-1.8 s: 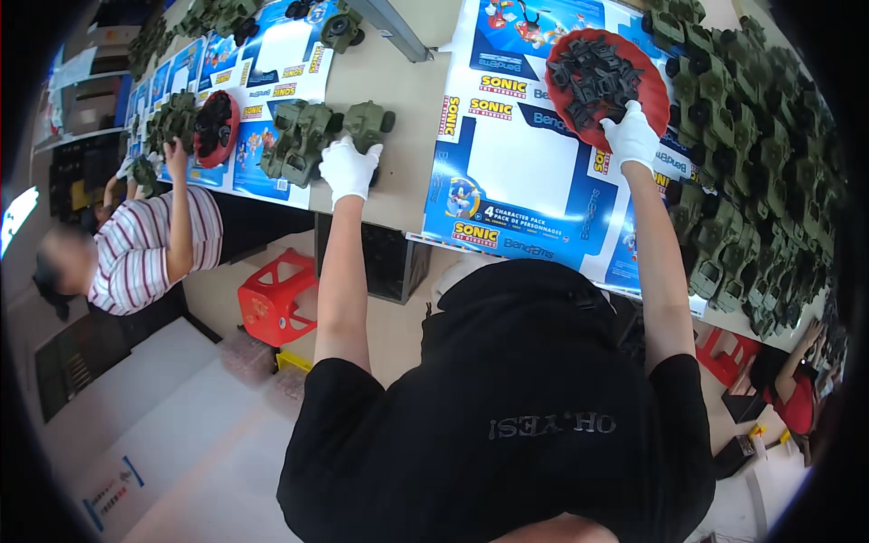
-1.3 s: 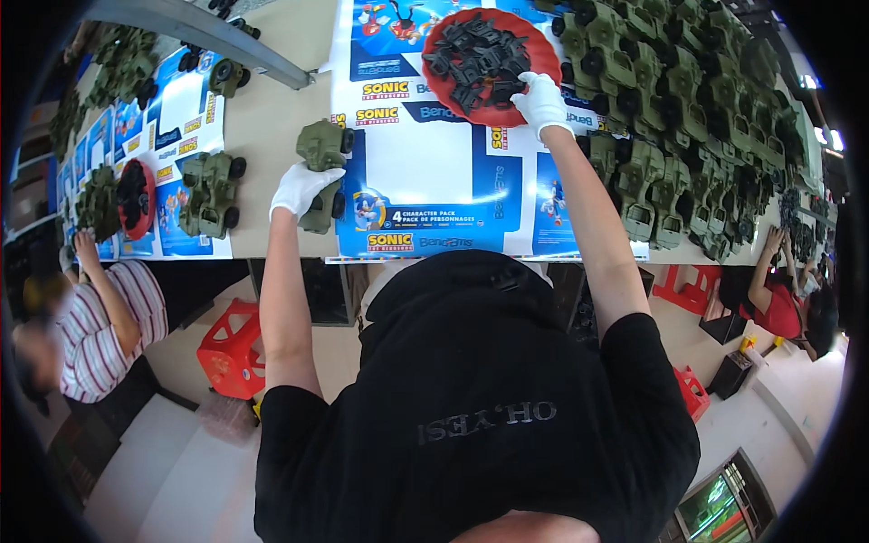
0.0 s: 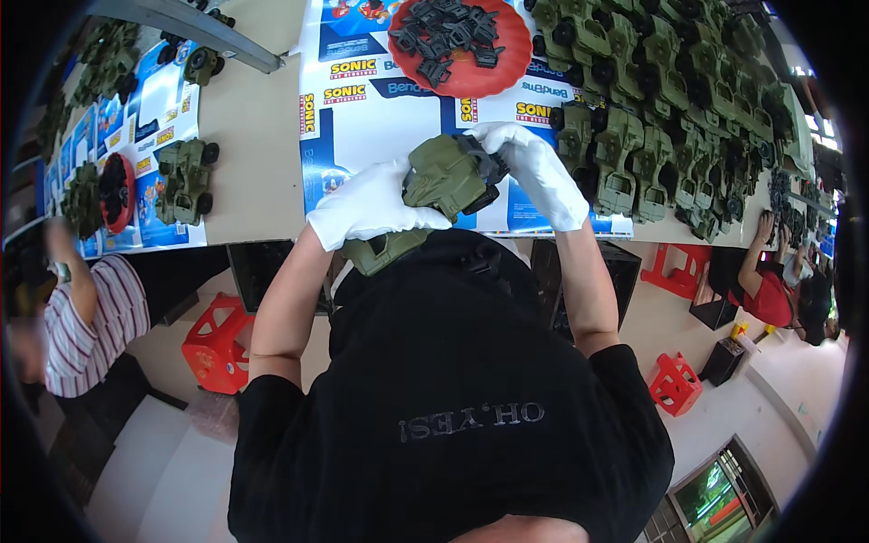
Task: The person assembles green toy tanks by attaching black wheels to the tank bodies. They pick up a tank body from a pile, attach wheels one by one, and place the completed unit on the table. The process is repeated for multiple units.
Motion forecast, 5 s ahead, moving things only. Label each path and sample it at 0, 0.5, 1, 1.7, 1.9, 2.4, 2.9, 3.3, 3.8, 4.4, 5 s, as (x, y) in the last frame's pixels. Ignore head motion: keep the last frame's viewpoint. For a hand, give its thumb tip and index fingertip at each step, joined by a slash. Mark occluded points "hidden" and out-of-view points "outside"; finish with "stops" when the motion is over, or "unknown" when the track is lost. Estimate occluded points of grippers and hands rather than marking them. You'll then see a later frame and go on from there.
green toy vehicle: (421, 201) (421, 229) (418, 244) (423, 235) (421, 236) (416, 234) (419, 238) (417, 238) (417, 231) (427, 236) (431, 234)
black plastic toy part: (485, 156) (490, 155) (495, 173) (500, 163) (498, 162) (488, 163) (495, 167) (488, 166) (493, 157) (498, 165) (504, 164)
left hand: (443, 228)/(413, 181) (467, 233)/(450, 165) (460, 258)/(446, 171) (468, 235)/(442, 169) (461, 235)/(435, 169) (456, 240)/(427, 166) (455, 243)/(434, 166) (453, 244)/(431, 161) (460, 231)/(446, 166) (467, 243)/(443, 161) (469, 240)/(447, 163)
right hand: (510, 139)/(485, 147) (479, 95)/(449, 133) (460, 117)/(433, 162) (492, 113)/(459, 141) (496, 109)/(464, 140) (487, 110)/(441, 148) (468, 115)/(436, 149) (488, 106)/(453, 142) (512, 144)/(466, 138) (495, 110)/(445, 143) (488, 121)/(456, 138)

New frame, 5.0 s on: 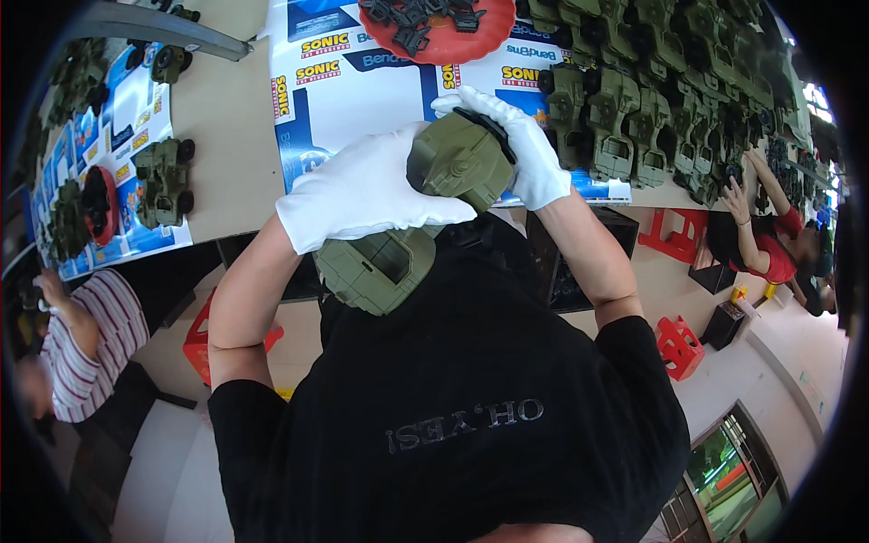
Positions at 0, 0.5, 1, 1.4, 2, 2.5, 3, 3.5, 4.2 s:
green toy vehicle: (417, 212) (414, 217) (412, 224) (438, 195) (430, 237) (450, 209) (421, 145) (461, 117) (644, 109)
black plastic toy part: (492, 132) (489, 136) (493, 147) (498, 170) (475, 216) (459, 148) (442, 87) (473, 47) hidden
left hand: (458, 217)/(429, 134) (464, 220)/(424, 139) (458, 225)/(442, 158) (423, 215)/(447, 126) (416, 240)/(462, 166) (424, 208)/(484, 163) (438, 184)/(440, 121) (499, 119)/(483, 90) (504, 134)/(490, 110)
right hand: (471, 86)/(437, 106) (465, 86)/(428, 109) (470, 91)/(414, 123) (477, 87)/(432, 120) (474, 162)/(449, 183) (496, 117)/(463, 160) (558, 75)/(487, 87) (472, 208)/(527, 133) (635, 135)/(681, 123)

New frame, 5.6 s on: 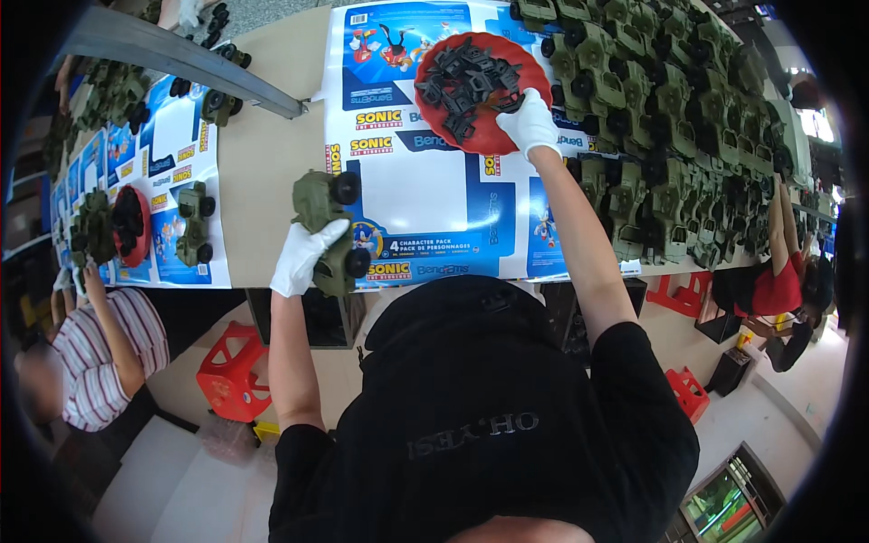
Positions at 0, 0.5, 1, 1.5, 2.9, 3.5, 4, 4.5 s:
green toy vehicle: (327, 231) (478, 297) (497, 323) (500, 337) (509, 344) (527, 353) (533, 253) (654, 107)
black plastic toy part: (511, 103) (526, 206) (534, 256) (536, 238) (542, 244) (527, 324) (502, 179) hidden
left hand: (345, 221)/(343, 210) (473, 300)/(469, 253) (500, 319)/(466, 248) (500, 312)/(469, 235) (500, 314)/(494, 240) (465, 324)/(518, 278) (504, 247)/(484, 178) (542, 179)/(509, 127)
right hand: (499, 117)/(520, 99) (511, 235)/(522, 166) (535, 208)/(514, 232) (530, 213)/(514, 209) (537, 199)/(487, 204) (537, 260)/(507, 279) (547, 200)/(542, 176) (606, 106)/(638, 83)

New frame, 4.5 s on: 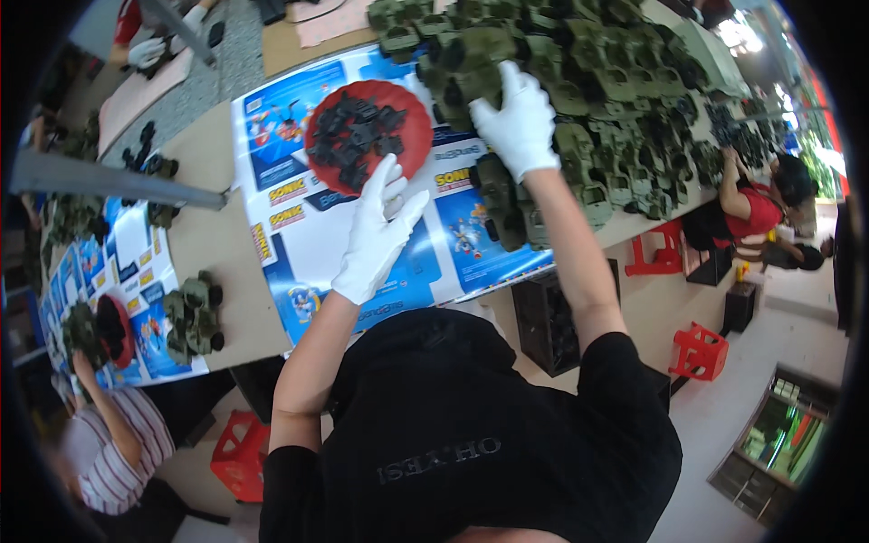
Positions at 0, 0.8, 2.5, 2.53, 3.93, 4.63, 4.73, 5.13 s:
green toy vehicle: (202, 312) (238, 301) (331, 261) (331, 261) (384, 316) (384, 320) (391, 320) (405, 348)
black plastic toy part: hidden (401, 139) (402, 275) (400, 272) (419, 246) (434, 260) (441, 272) (449, 327)
left hand: (420, 198)/(386, 161) (268, 309)/(225, 265) (390, 259)/(386, 262) (387, 256)/(383, 259) (416, 321)/(364, 295) (412, 330)/(372, 293) (410, 333)/(377, 290) (397, 351)/(391, 315)
right hand: (480, 106)/(505, 71) (399, 156)/(410, 137) (397, 303)/(383, 257) (394, 300)/(382, 254) (431, 234)/(398, 229) (424, 230)/(404, 248) (419, 228)/(403, 254) (415, 263)/(410, 301)

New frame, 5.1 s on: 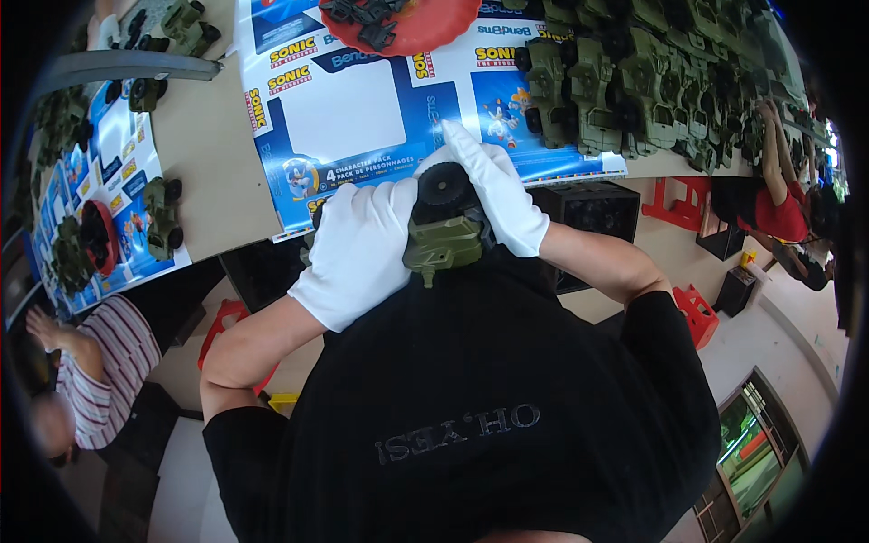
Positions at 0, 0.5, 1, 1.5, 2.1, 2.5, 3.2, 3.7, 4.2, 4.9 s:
green toy vehicle: (421, 238) (411, 142) outside outside hidden hidden hidden hidden hidden hidden
green toy vehicle: (163, 217) (163, 217) (163, 217) (163, 217) (168, 215) (225, 183) (331, 131) (329, 143) (339, 138) (371, 181)
black plastic toy part: (478, 217) (434, 92) hidden hidden hidden hidden hidden hidden hidden hidden
black plastic toy part: hidden hidden hidden hidden hidden hidden (431, 4) (421, 86) (442, 104) (434, 112)
left hand: (407, 241)/(406, 193) (428, 164)/(400, 104) (486, 49)/(448, 23) (288, 178)/(288, 169) (186, 218)/(155, 203) (250, 188)/(223, 158) (351, 127)/(318, 96) (400, 95)/(431, 97) (373, 146)/(322, 116) (398, 209)/(361, 171)
right hand: (445, 131)/(432, 179) (474, 57)/(449, 72) outside outside outside (438, 3)/outside (428, 19)/(428, 6) (417, 111)/(427, 55) (435, 128)/(438, 82) (444, 142)/(418, 87)

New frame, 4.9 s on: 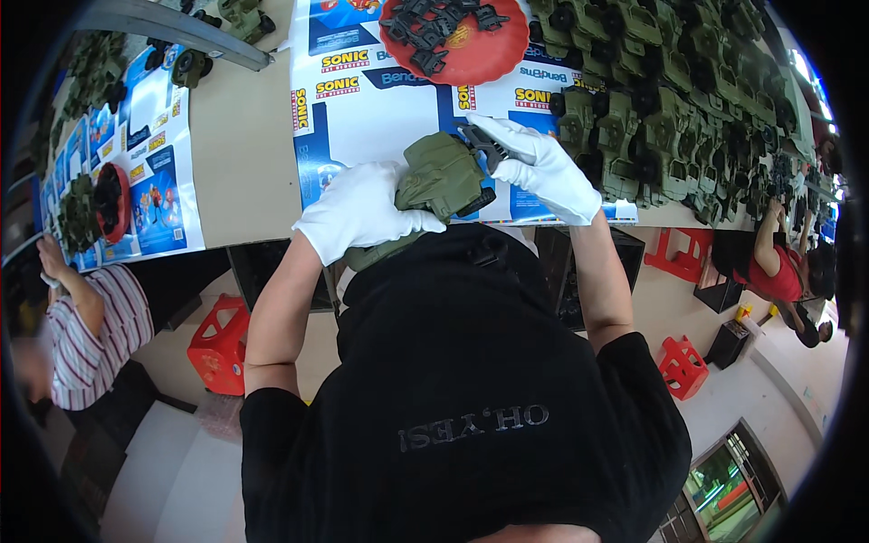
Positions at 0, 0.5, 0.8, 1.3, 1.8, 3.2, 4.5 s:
green toy vehicle: (417, 198) (423, 208) (423, 213) (451, 220) (440, 253) (464, 156) (673, 31)
black plastic toy part: (482, 144) (491, 143) (482, 145) (505, 201) (497, 243) (472, 88) hidden
left hand: (433, 228)/(400, 188) (460, 229)/(408, 207) (461, 230)/(416, 213) (429, 232)/(421, 183) (425, 259)/(440, 198) (490, 176)/(485, 146) (285, 126)/(280, 120)
right hand: (487, 173)/(470, 119) (503, 157)/(477, 130) (493, 167)/(476, 135) (489, 125)/(473, 161) (489, 162)/(460, 195) (525, 154)/(548, 104) (661, 25)/(695, 19)

